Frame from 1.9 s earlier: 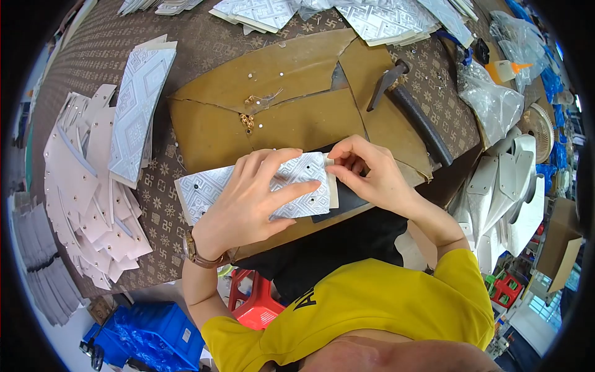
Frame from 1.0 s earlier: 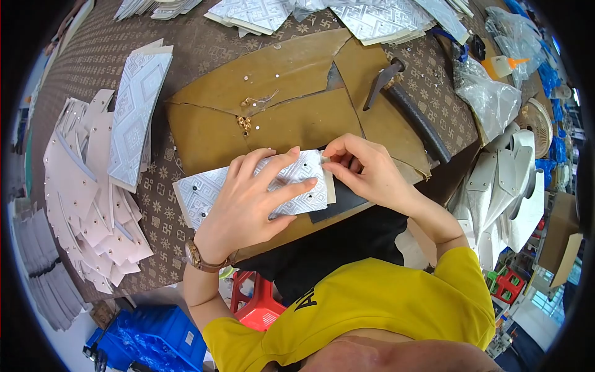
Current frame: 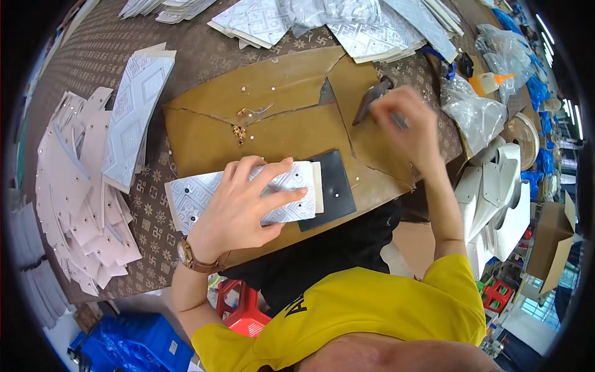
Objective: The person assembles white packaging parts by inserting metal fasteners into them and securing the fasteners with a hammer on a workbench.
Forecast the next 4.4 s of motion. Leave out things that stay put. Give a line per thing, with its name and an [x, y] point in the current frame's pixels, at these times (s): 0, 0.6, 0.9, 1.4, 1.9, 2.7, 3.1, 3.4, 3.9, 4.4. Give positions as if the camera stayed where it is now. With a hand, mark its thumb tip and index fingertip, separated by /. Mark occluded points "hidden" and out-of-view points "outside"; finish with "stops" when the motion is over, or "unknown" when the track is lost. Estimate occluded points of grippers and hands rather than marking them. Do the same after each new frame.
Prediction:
hammer with dark handle: [392, 113] [392, 113] [388, 116] [357, 193] [383, 120] [387, 131] stops
white panel with diamond-patterned lining: [244, 195] [244, 196] [243, 197] [245, 194] [199, 142] [201, 143] [245, 174] [245, 179] [246, 178] [250, 181]
left hand: [274, 221]/[301, 195] [274, 221]/[299, 196] [273, 222]/[300, 197] [274, 221]/[298, 196] [233, 175]/[226, 127] [233, 156]/[218, 117] [275, 199]/[278, 174] [280, 209]/[290, 189] [276, 206]/[289, 190] [275, 203]/[288, 190]
right hand: [380, 111]/[381, 106] [325, 177]/[319, 167] [387, 121]/[395, 109] [356, 194]/[353, 174] [371, 121]/[374, 113] [296, 174]/[295, 165] [326, 159]/[323, 153] [321, 171]/[317, 160] [319, 170]/[315, 158] [426, 98]/[427, 93]

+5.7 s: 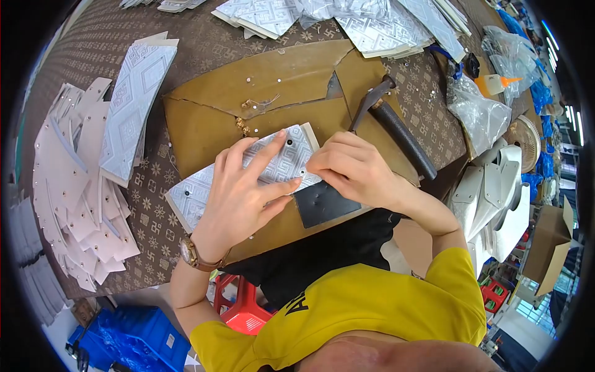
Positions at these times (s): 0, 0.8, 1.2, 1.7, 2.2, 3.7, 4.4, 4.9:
hammer with dark handle: [394, 128] [391, 121] [345, 190] [335, 173] [351, 168] [394, 119] stops
white panel with diamond-patterned lining: [244, 177] [246, 175] [247, 174] [242, 173] [247, 173] [199, 164] [91, 117] [91, 117]
white panel with diamond-patterned lining: [134, 109] [134, 109] [134, 109] [134, 109] [134, 109] [134, 109] [142, 79] [125, 119]
left hand: [280, 201]/[292, 186] [280, 197]/[291, 184] [282, 200]/[287, 186] [281, 198]/[285, 185] [283, 199]/[285, 186] [162, 153]/[166, 116] [157, 107]/[132, 73] [103, 113]/[125, 73]
right hand: [318, 172]/[314, 167] [390, 120]/[399, 108] [356, 198]/[361, 174] [353, 192]/[348, 166] [358, 189]/[351, 163] [293, 120]/[293, 115] [295, 123]/[298, 117] [295, 123]/[298, 119]

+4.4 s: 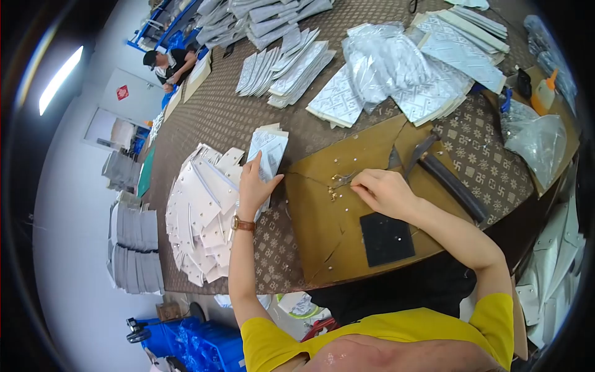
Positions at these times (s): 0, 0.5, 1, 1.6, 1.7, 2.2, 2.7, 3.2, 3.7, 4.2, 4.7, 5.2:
white panel with diamond-patterned lining: [266, 156] [255, 182] [279, 195] [270, 195] [286, 196] [343, 235] [344, 234] [346, 231] [343, 232] [343, 231] [341, 232] [339, 235]
left hand: [278, 176]/[258, 153] [242, 178]/[253, 157] [246, 194]/[277, 169] [267, 217]/[269, 174] [285, 222]/[277, 176] [347, 256]/[366, 231] stops
right hand: [357, 190]/[358, 185] [357, 190]/[359, 187] [339, 183]/[338, 178] [378, 226]/[374, 221] [380, 226]/[375, 223] [392, 225]/[393, 215] [391, 225]/[389, 215] [443, 167]/[442, 160] [489, 133]/[491, 131] [485, 133]/[486, 130] [389, 221]/[385, 217] [384, 203]/[390, 194]

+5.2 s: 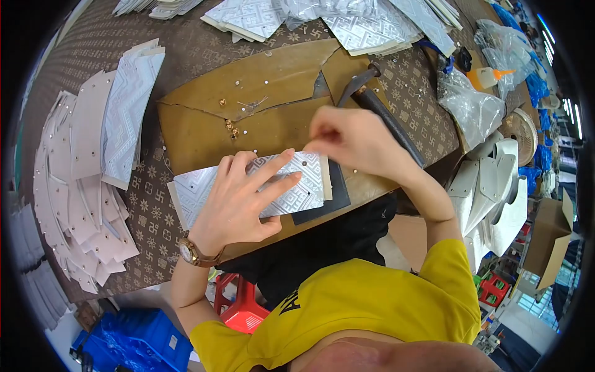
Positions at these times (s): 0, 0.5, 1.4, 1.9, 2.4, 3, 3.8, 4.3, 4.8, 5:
hammer with dark handle: [379, 112] [425, 108] [394, 128] [394, 128] [394, 128] [394, 128] [394, 128] [394, 128] [393, 119] [491, 201]
white panel with diamond-patterned lining: [250, 189] [250, 188] [204, 130] [181, 127] [179, 132] [230, 155] [241, 169] stops
left hand: [270, 213]/[294, 179] [270, 213]/[291, 181] [212, 156]/[209, 110] [195, 145]/[179, 105] [200, 145]/[184, 108] [244, 189]/[258, 164] [257, 200]/[276, 188] stops
right hand: [316, 142]/[324, 131] [403, 136]/[405, 117] [424, 91]/[426, 89] [404, 86]/[404, 81] [239, 137]/[238, 130] [321, 171]/[317, 164] [322, 170]/[318, 168] [313, 154]/[316, 144] [392, 123]/[402, 114] [437, 175]/[415, 158]

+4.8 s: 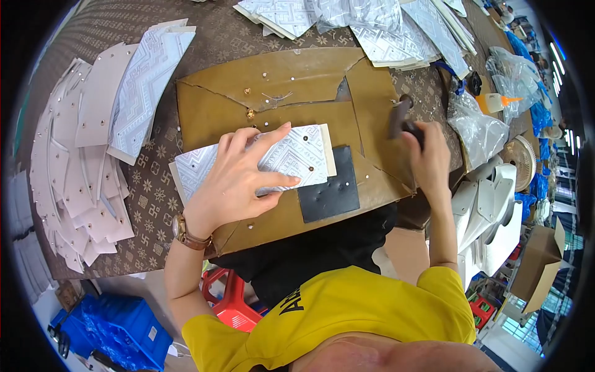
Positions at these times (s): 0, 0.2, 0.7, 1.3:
hammer with dark handle: [409, 130] [496, 210] [407, 114] [416, 128]
white panel with diamond-patterned lining: [253, 163] [257, 160] [272, 144] [238, 154]
left hand: [271, 192]/[290, 184] [271, 192]/[290, 184] [270, 190]/[280, 138] [236, 118]/[229, 88]
right hand: [408, 134]/[417, 127] [450, 183]/[430, 167] [402, 115]/[407, 107] [309, 95]/[295, 104]

